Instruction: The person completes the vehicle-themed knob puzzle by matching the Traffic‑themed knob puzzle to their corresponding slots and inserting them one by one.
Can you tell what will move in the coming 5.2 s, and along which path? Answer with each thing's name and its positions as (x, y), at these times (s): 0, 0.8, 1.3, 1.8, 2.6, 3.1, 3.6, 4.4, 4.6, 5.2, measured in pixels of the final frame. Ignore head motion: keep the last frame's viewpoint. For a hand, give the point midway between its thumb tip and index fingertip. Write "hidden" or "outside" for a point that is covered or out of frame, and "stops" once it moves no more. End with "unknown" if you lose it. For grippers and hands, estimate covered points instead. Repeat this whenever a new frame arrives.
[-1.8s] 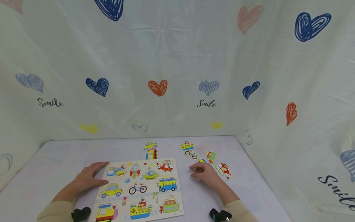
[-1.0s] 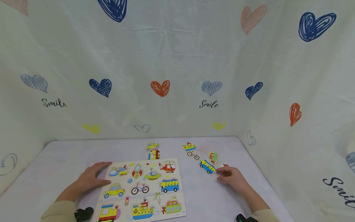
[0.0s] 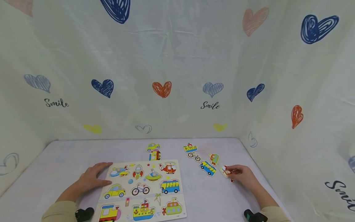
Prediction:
red helicopter puzzle piece: (227, 172) (226, 172) (220, 170) (207, 171) (188, 172) (177, 168) (169, 168) stops
right hand: (227, 175) (227, 172) (217, 170) (205, 171) (184, 171) (173, 167) (164, 166) (162, 168) stops

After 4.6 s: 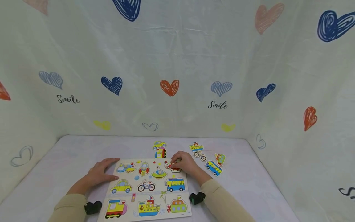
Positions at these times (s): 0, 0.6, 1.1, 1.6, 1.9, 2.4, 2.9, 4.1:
right hand: (168, 166) (168, 168) (168, 168) (168, 168) (168, 168) (167, 167) (163, 154) unknown

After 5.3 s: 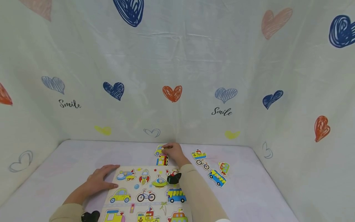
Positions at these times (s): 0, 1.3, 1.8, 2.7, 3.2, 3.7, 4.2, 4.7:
yellow car puzzle piece: (161, 150) (152, 156) (140, 172) (123, 194) (120, 196) stops
right hand: (159, 151) (150, 157) (138, 172) (120, 193) (115, 197) stops

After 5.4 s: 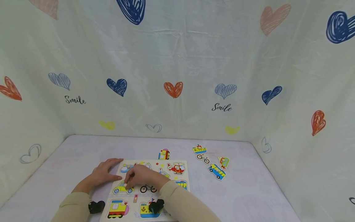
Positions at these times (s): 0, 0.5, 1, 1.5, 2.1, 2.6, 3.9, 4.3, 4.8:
right hand: (122, 189) (122, 189) (122, 188) (132, 182) (157, 169) (179, 162) (200, 160) stops

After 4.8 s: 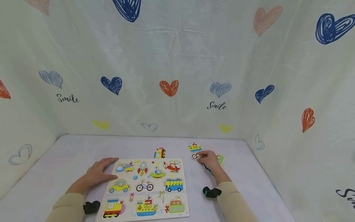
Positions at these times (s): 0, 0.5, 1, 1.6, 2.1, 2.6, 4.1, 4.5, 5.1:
bicycle puzzle piece: (198, 158) (198, 159) (197, 160) (195, 160) (185, 161) (172, 169) (144, 185) stops
right hand: (196, 159) (195, 159) (195, 159) (193, 160) (183, 160) (169, 169) (139, 187) stops

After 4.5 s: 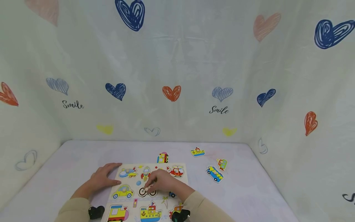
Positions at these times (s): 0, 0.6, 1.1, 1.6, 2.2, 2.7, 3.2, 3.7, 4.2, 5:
blue bus puzzle piece: (215, 174) (215, 174) (215, 174) (215, 174) (215, 174) (214, 173) (214, 173) (215, 173) (214, 173) (196, 180)
right hand: (143, 193) (144, 194) (144, 192) (159, 180) (187, 175) (204, 177) (212, 177) (213, 175) (212, 174) (193, 181)

